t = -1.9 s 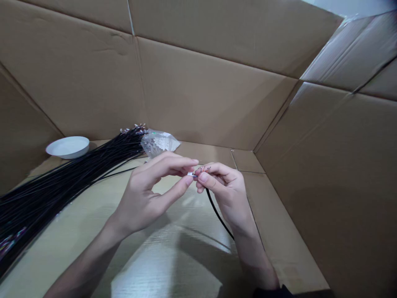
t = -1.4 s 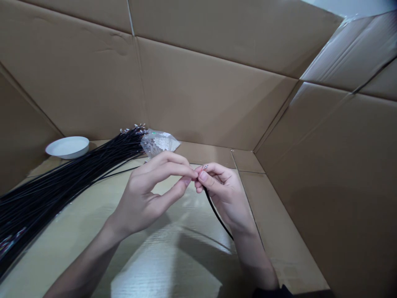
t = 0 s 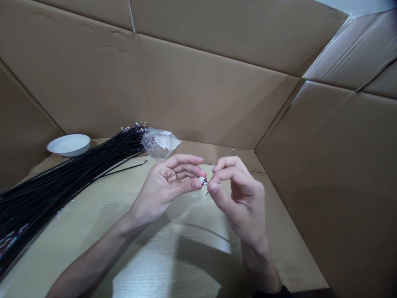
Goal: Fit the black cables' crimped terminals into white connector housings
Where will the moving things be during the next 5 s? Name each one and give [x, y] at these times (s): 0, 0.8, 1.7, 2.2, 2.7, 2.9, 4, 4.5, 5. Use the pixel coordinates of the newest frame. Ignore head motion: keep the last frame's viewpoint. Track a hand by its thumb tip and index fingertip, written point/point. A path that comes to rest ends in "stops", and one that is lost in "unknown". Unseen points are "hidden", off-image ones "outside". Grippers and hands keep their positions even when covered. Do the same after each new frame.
black cable with crimped wires: [207, 185] [230, 223] [228, 225] [208, 190] [247, 240] [248, 240] [224, 220] [197, 181] [196, 180]
white connector housing: [202, 180] hidden [198, 181] [203, 184] [205, 183] [205, 183] [196, 180] [190, 179] [188, 179]
left hand: [206, 182]/[200, 164] [201, 187]/[201, 192] [204, 188]/[205, 182] [211, 191]/[206, 183] [211, 191]/[207, 183] [211, 190]/[207, 182] [200, 186]/[198, 182] [192, 185]/[203, 173] [190, 185]/[205, 174]
right hand: [204, 185]/[209, 189] [205, 188]/[208, 192] [202, 189]/[207, 192] [208, 194]/[211, 198] [211, 193]/[211, 195] [210, 193]/[212, 196] [200, 187]/[208, 165] [194, 188]/[200, 186] [192, 187]/[198, 185]

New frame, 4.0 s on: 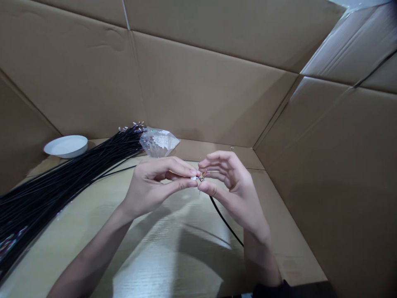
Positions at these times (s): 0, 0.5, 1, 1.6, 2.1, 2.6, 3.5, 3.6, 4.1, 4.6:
black cable with crimped wires: [222, 217] [195, 180] [194, 178] [194, 180] [196, 178] [220, 212] [215, 219] [216, 219] [216, 221] [217, 224]
left hand: [199, 184]/[196, 180] [190, 183]/[201, 171] [189, 184]/[202, 173] [188, 182]/[207, 169] [188, 180]/[195, 164] [194, 180]/[193, 179] [196, 167]/[182, 185] [198, 168]/[181, 186] [196, 172]/[183, 186] [194, 171]/[179, 189]
right hand: [198, 185]/[206, 163] [192, 187]/[198, 184] [191, 186]/[197, 184] [194, 180]/[196, 182] [196, 181]/[199, 180] [201, 180]/[202, 181] [200, 172]/[201, 177] [201, 171]/[200, 177] [199, 174]/[201, 179] [196, 186]/[196, 185]

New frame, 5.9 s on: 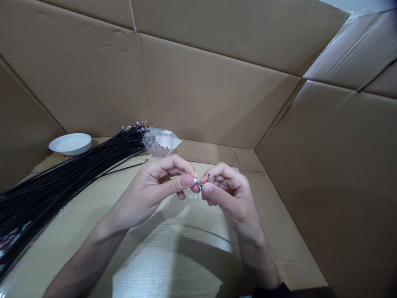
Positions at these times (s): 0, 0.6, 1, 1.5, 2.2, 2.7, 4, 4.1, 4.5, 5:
black cable with crimped wires: [201, 185] [220, 195] [205, 180] [202, 176] [199, 176] [201, 177] [197, 185] [198, 184] [226, 219] [250, 234]
white connector housing: [195, 180] [195, 183] [197, 177] hidden hidden hidden [192, 181] [192, 181] [198, 185] [209, 189]
left hand: [198, 177]/[194, 184] [201, 184]/[200, 184] [199, 180]/[200, 179] [190, 180]/[202, 172] [198, 171]/[198, 178] [198, 174]/[199, 181] [192, 174]/[196, 172] [196, 180]/[199, 184] [204, 183]/[199, 183] [216, 188]/[210, 188]
right hand: [199, 186]/[204, 187] [200, 194]/[204, 192] [202, 185]/[206, 186] [198, 181]/[203, 184] [197, 180]/[200, 182] [198, 180]/[202, 185] [195, 186]/[201, 191] [195, 187]/[202, 191] [202, 189]/[208, 196] [213, 196]/[218, 203]

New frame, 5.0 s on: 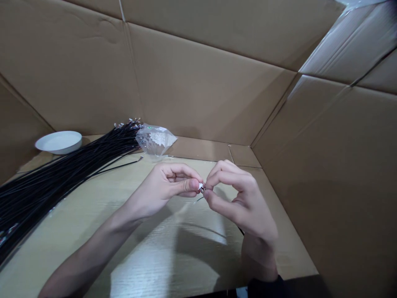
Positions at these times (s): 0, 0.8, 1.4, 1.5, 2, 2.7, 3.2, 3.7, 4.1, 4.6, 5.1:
black cable with crimped wires: [241, 230] [201, 179] [221, 213] [220, 214] [190, 177] [198, 183] [201, 182] [199, 178] [220, 208] [202, 177] [219, 209]
white connector housing: [200, 186] [197, 176] [189, 186] [186, 190] [189, 184] [192, 175] [196, 176] [194, 175] [191, 173] [189, 168] [185, 166]
left hand: [207, 185]/[202, 185] [206, 177]/[196, 175] [193, 176]/[195, 168] [191, 181]/[192, 183] [187, 173]/[187, 179] [198, 178]/[194, 178] [202, 177]/[196, 178] [202, 178]/[194, 180] [195, 175]/[191, 177] [193, 169]/[190, 167] [187, 171]/[188, 166]
right hand: [205, 193]/[209, 200] [199, 183]/[203, 190] [193, 187]/[197, 192] [190, 187]/[193, 195] [190, 180]/[189, 180] [203, 179]/[204, 187] [205, 179]/[206, 188] [201, 178]/[202, 185] [197, 179]/[199, 178] [191, 186]/[197, 174] [190, 178]/[196, 172]

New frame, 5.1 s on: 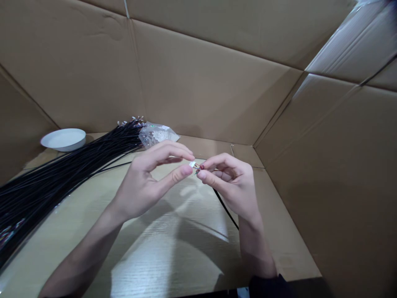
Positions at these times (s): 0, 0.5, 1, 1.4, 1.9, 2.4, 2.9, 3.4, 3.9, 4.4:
black cable with crimped wires: [226, 209] [210, 188] [204, 190] [201, 192] [205, 196] [206, 196] [226, 229] [223, 211] [219, 251] [209, 264]
white connector housing: [192, 165] [178, 179] [176, 175] [176, 180] [172, 185] [179, 186] [187, 179] [194, 172] [192, 182] [183, 184]
left hand: [194, 169]/[195, 165] [188, 165]/[185, 175] [178, 155]/[178, 160] [174, 182]/[182, 181] [178, 179]/[173, 186] [181, 179]/[179, 183] [185, 170]/[184, 173] [196, 176]/[193, 176] [200, 191]/[188, 181] [196, 189]/[181, 183]
right hand: [197, 177]/[202, 171] [189, 183]/[187, 188] [187, 186]/[184, 189] [186, 189]/[183, 191] [187, 191]/[184, 200] [187, 188]/[194, 189] [194, 178]/[197, 176] [202, 170]/[203, 173] [208, 183]/[227, 152] [211, 185]/[204, 151]

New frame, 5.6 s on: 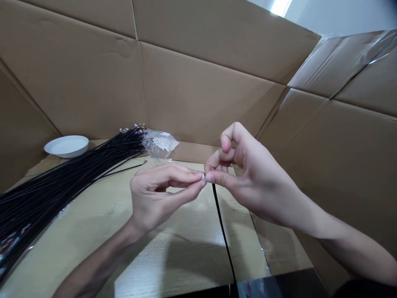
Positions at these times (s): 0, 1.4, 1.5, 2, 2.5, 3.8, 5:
black cable with crimped wires: [221, 225] [223, 229] [221, 229] [219, 230] [226, 230] [232, 239] [223, 243]
white connector housing: [203, 177] [197, 175] [196, 182] [197, 188] [197, 185] [204, 182] [199, 184]
left hand: [206, 183]/[203, 180] [197, 180]/[200, 175] [194, 180]/[201, 176] [196, 183]/[193, 184] [201, 193]/[201, 180] [211, 185]/[204, 184] [209, 186]/[199, 182]
right hand: [210, 173]/[222, 157] [203, 182]/[209, 190] [202, 185]/[209, 193] [200, 185]/[203, 191] [205, 186]/[210, 193] [215, 187]/[218, 199] [210, 191]/[215, 201]

